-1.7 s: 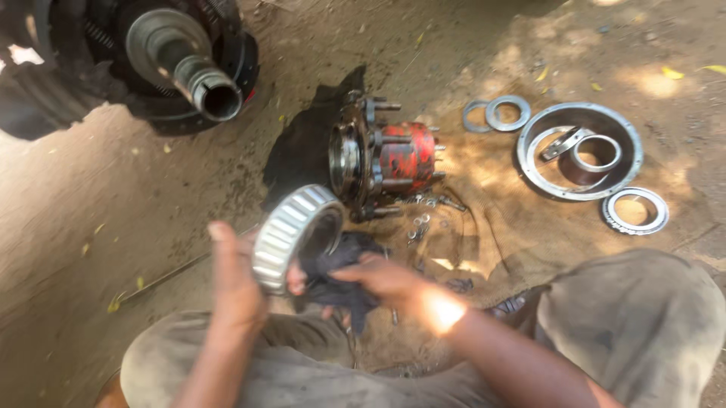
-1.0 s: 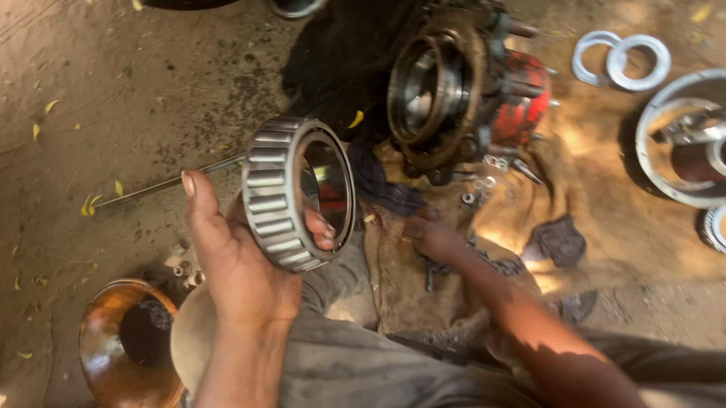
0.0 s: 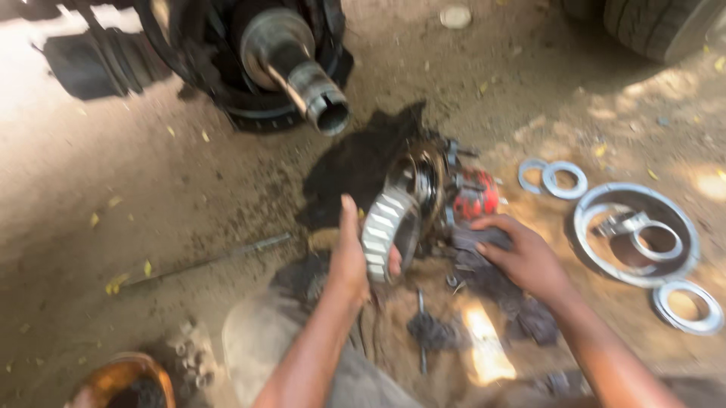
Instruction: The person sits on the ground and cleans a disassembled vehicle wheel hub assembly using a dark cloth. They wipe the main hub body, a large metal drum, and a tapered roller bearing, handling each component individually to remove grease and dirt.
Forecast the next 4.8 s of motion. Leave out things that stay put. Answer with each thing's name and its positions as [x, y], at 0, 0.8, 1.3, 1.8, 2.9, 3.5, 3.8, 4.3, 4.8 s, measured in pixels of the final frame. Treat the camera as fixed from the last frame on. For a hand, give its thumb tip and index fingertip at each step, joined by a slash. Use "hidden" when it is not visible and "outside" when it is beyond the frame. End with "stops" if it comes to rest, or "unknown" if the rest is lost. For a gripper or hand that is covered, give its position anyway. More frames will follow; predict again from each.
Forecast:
large tapered roller bearing: [389, 235] [389, 234] [459, 236] [515, 220] [509, 244] [497, 252] [519, 231] [510, 237] [496, 256]
dark grey wiping cloth: [482, 258] [479, 193] [487, 188] [440, 273] [501, 196] [489, 196] [439, 226] [493, 192] [468, 219]
left hand: [339, 190]/[395, 212] [334, 207]/[394, 229] [426, 185]/[471, 212] [488, 192]/[514, 222] [480, 197]/[521, 240] [484, 204]/[511, 242] [499, 212]/[515, 249] [485, 211]/[511, 247] [483, 214]/[511, 248]
right hand: [482, 245]/[481, 221] [515, 232]/[521, 167] [511, 238]/[497, 199] [484, 218]/[476, 216] [524, 213]/[532, 183] [520, 209]/[527, 178] [487, 235]/[488, 208] [498, 228]/[507, 194] [498, 229]/[498, 201]

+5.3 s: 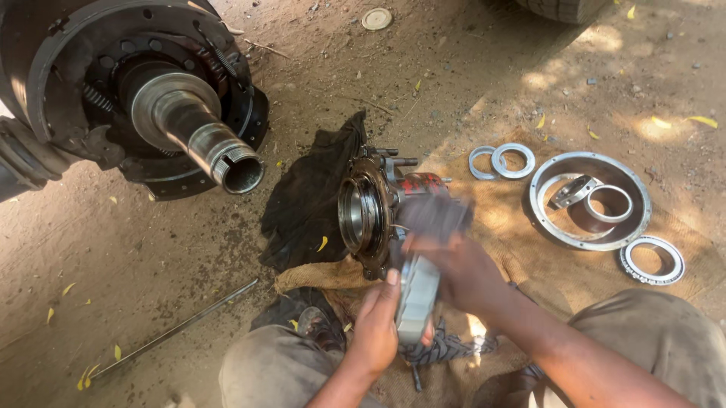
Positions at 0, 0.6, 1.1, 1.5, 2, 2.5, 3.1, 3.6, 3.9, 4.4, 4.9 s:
large tapered roller bearing: [416, 299] [424, 296] [425, 282] [422, 285] [422, 286] [411, 308] [416, 312] [420, 314] [435, 293] [424, 302] [400, 290]
dark grey wiping cloth: [431, 218] [441, 211] [401, 261] [392, 265] [397, 259] [416, 243] [435, 245] [425, 239] [437, 229] [452, 217] [419, 222]
left hand: [389, 272]/[425, 297] [395, 272]/[434, 294] [397, 276]/[428, 288] [398, 277]/[427, 300] [395, 277]/[426, 299] [388, 273]/[419, 300] [399, 271]/[423, 293] [391, 270]/[426, 277] [408, 275]/[442, 289] [380, 268]/[434, 289] [356, 267]/[411, 310]
right hand: [423, 281]/[411, 249] [410, 275]/[405, 253] [417, 268]/[409, 244] [405, 269]/[404, 242] [408, 274]/[407, 247] [412, 282]/[411, 247] [428, 271]/[416, 243] [427, 291]/[410, 270] [422, 281]/[418, 248] [477, 267]/[468, 230] [442, 258]/[431, 214]

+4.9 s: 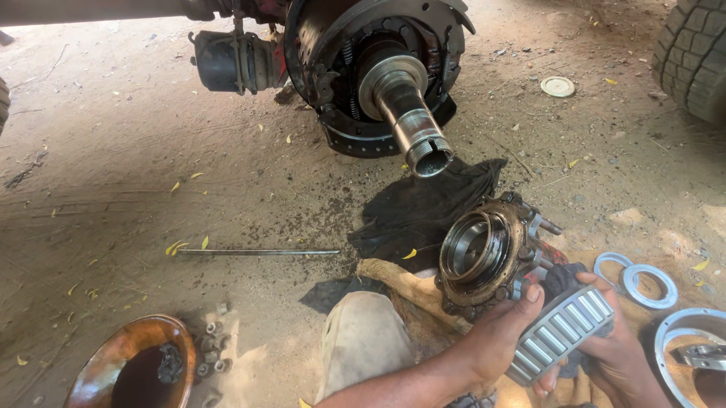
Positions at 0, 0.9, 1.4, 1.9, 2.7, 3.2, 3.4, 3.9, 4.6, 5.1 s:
large tapered roller bearing: [560, 334] [578, 341] [576, 342] [551, 357] [516, 268] [516, 287] [517, 290] [505, 271] [500, 283] [539, 307]
dark grey wiping cloth: [564, 286] [550, 307] [578, 303] [567, 301] [533, 324] [596, 318] [571, 316] [541, 292] [658, 373] [574, 327]
left hand: [527, 289]/[556, 360] [540, 307]/[572, 335] [547, 301]/[587, 312] [540, 324]/[540, 359] [492, 245]/[511, 279] [534, 277]/[530, 284] [547, 289]/[546, 282] [527, 269]/[523, 261] [495, 249]/[504, 280] [513, 260]/[535, 305]
right hand: [574, 333]/[578, 285] [571, 316]/[562, 295] [580, 326]/[574, 293] [566, 360]/[569, 313] [533, 304]/[515, 296] [618, 332]/[600, 288] [595, 333]/[582, 288] [557, 325]/[569, 288] [725, 323]/[716, 318] [575, 302]/[581, 289]

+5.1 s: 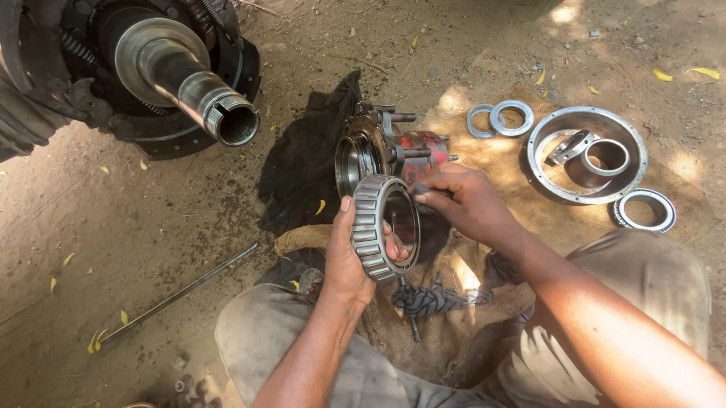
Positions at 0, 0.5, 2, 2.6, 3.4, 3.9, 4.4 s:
large tapered roller bearing: [386, 227] [402, 231] [407, 246] [411, 253] [404, 249] [414, 279] [403, 243]
dark grey wiping cloth: [429, 221] [435, 200] [440, 230] [442, 233] [439, 269] [444, 270] [442, 246]
left hand: [341, 200]/[382, 227] [362, 202]/[400, 231] [377, 215]/[406, 245] [405, 230]/[419, 256] [372, 228]/[407, 263] [402, 253]/[418, 284] [342, 225]/[410, 244]
right hand: [419, 199]/[418, 184] [419, 193]/[420, 183] [419, 209]/[421, 197] [438, 232]/[416, 200] [439, 238]/[413, 219] [446, 271]/[418, 234] [461, 227]/[430, 200]

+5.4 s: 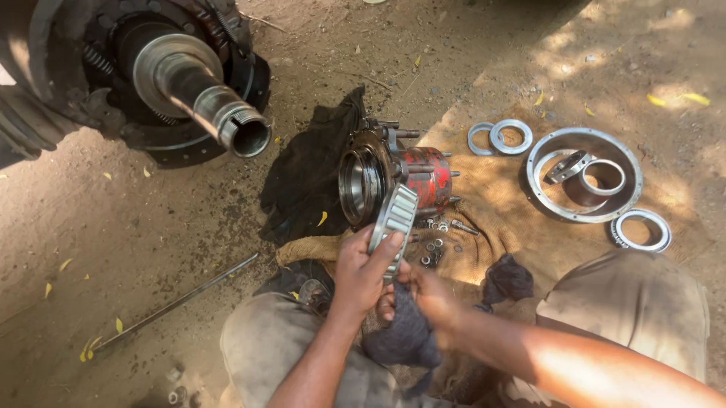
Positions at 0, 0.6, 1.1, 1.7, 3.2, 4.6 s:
large tapered roller bearing: [392, 230] [391, 231] [414, 285] [494, 251] [528, 257] [528, 257]
small dark rag: [507, 280] [507, 280] [507, 280] hidden [481, 275] [509, 207]
dark grey wiping cloth: [403, 334] [508, 291] [434, 243] [518, 251] hidden [431, 180]
twisted grey rag: [438, 314] [438, 314] [438, 314] [438, 314] [428, 306] [599, 265]
left hand: [396, 237]/[402, 239] [377, 208]/[400, 224] [372, 246]/[421, 258] [412, 251]/[410, 242] [408, 334]/[417, 300] [420, 167]/[426, 164]
right hand: [401, 260]/[382, 285] [506, 250]/[490, 225] [426, 264]/[420, 237] [504, 259]/[510, 228] [507, 287]/[489, 274] [587, 273]/[595, 252]

